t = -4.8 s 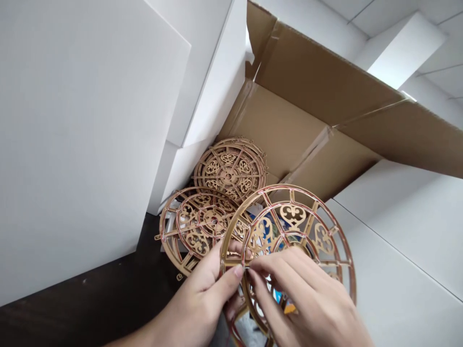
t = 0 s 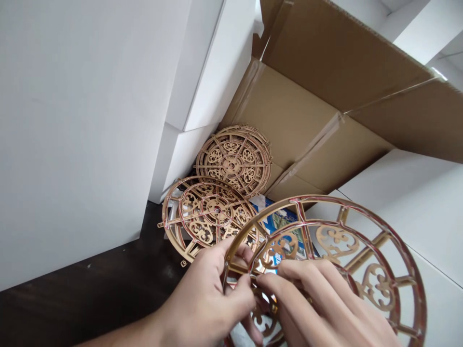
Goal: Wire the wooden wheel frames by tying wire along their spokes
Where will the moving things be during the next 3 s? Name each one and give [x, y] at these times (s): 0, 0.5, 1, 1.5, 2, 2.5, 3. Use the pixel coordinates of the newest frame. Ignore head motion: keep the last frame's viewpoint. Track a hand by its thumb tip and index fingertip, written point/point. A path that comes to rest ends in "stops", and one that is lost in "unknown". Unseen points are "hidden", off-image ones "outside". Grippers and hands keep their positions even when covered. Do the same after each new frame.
ornate wooden wheel frame with wire: [320, 301] [312, 300] [305, 293] [306, 295] [304, 297] [298, 296] [315, 308]
left hand: [276, 283]/[261, 267] [272, 285]/[263, 264] [274, 279]/[264, 259] [271, 284]/[255, 266] [280, 297]/[263, 267] [269, 296]/[258, 266] [292, 312]/[276, 271]

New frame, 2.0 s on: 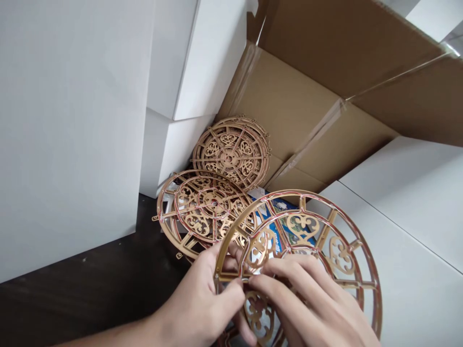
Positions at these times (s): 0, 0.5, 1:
ornate wooden wheel frame with wire: [298, 286] [293, 286] [310, 297]
left hand: [274, 287]/[258, 258] [263, 287]/[253, 256] [285, 302]/[270, 262]
right hand: [269, 297]/[250, 279] [262, 295]/[247, 279] [283, 298]/[269, 289]

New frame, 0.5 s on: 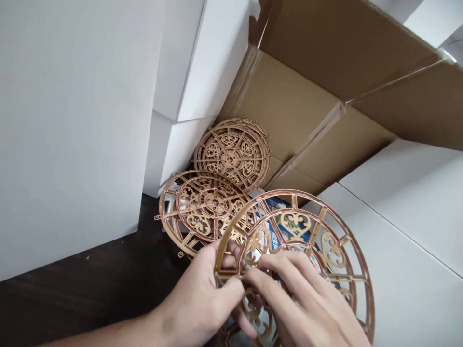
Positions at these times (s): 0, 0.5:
ornate wooden wheel frame with wire: [292, 284] [309, 295]
left hand: [264, 284]/[254, 256] [285, 298]/[271, 261]
right hand: [262, 292]/[247, 277] [283, 296]/[270, 287]

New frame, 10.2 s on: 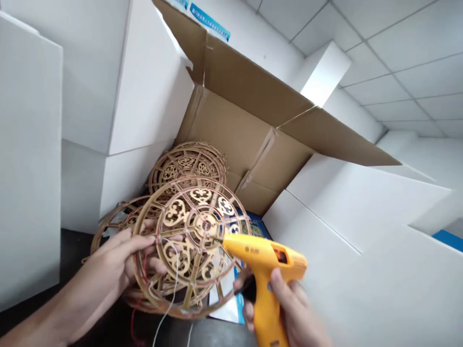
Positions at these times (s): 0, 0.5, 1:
ornate wooden wheel frame with wire: [194, 243] [185, 236] [185, 236]
right hand: [273, 273]/[244, 275] [273, 313]/[255, 255] [276, 308]/[257, 259]

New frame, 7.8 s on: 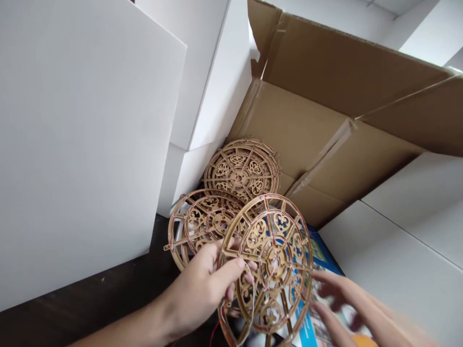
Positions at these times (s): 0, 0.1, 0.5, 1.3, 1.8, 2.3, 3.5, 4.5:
ornate wooden wheel frame with wire: [268, 264] [266, 266] [266, 267] [266, 270] [268, 272] [271, 279] [279, 282] [290, 287]
left hand: [247, 255]/[245, 250] [252, 262]/[248, 249] [249, 265]/[254, 248] [244, 264]/[261, 251] [247, 262]/[258, 250] [243, 273]/[255, 268] [245, 273]/[249, 265] [255, 292]/[257, 271]

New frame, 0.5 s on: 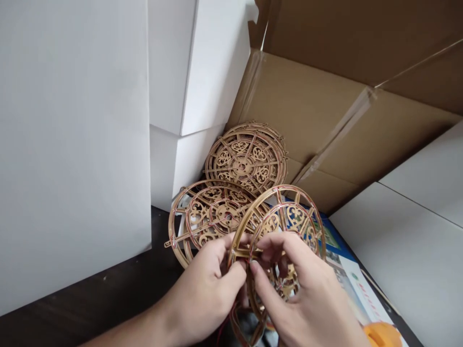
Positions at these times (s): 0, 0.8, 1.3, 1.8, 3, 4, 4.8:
ornate wooden wheel frame with wire: [276, 262] [277, 266] [279, 268] [283, 276] [293, 280] [307, 286] [295, 280]
left hand: [258, 261]/[261, 240] [251, 260]/[270, 244] [254, 257]/[266, 243] [251, 269]/[265, 263] [253, 269]/[257, 260] [265, 292]/[267, 267] [267, 283]/[266, 270]
right hand: [259, 261]/[261, 254] [259, 262]/[260, 265] [260, 263]/[257, 265] [261, 266]/[258, 270] [273, 292]/[256, 271] [290, 304]/[264, 284] [269, 267]/[273, 288]

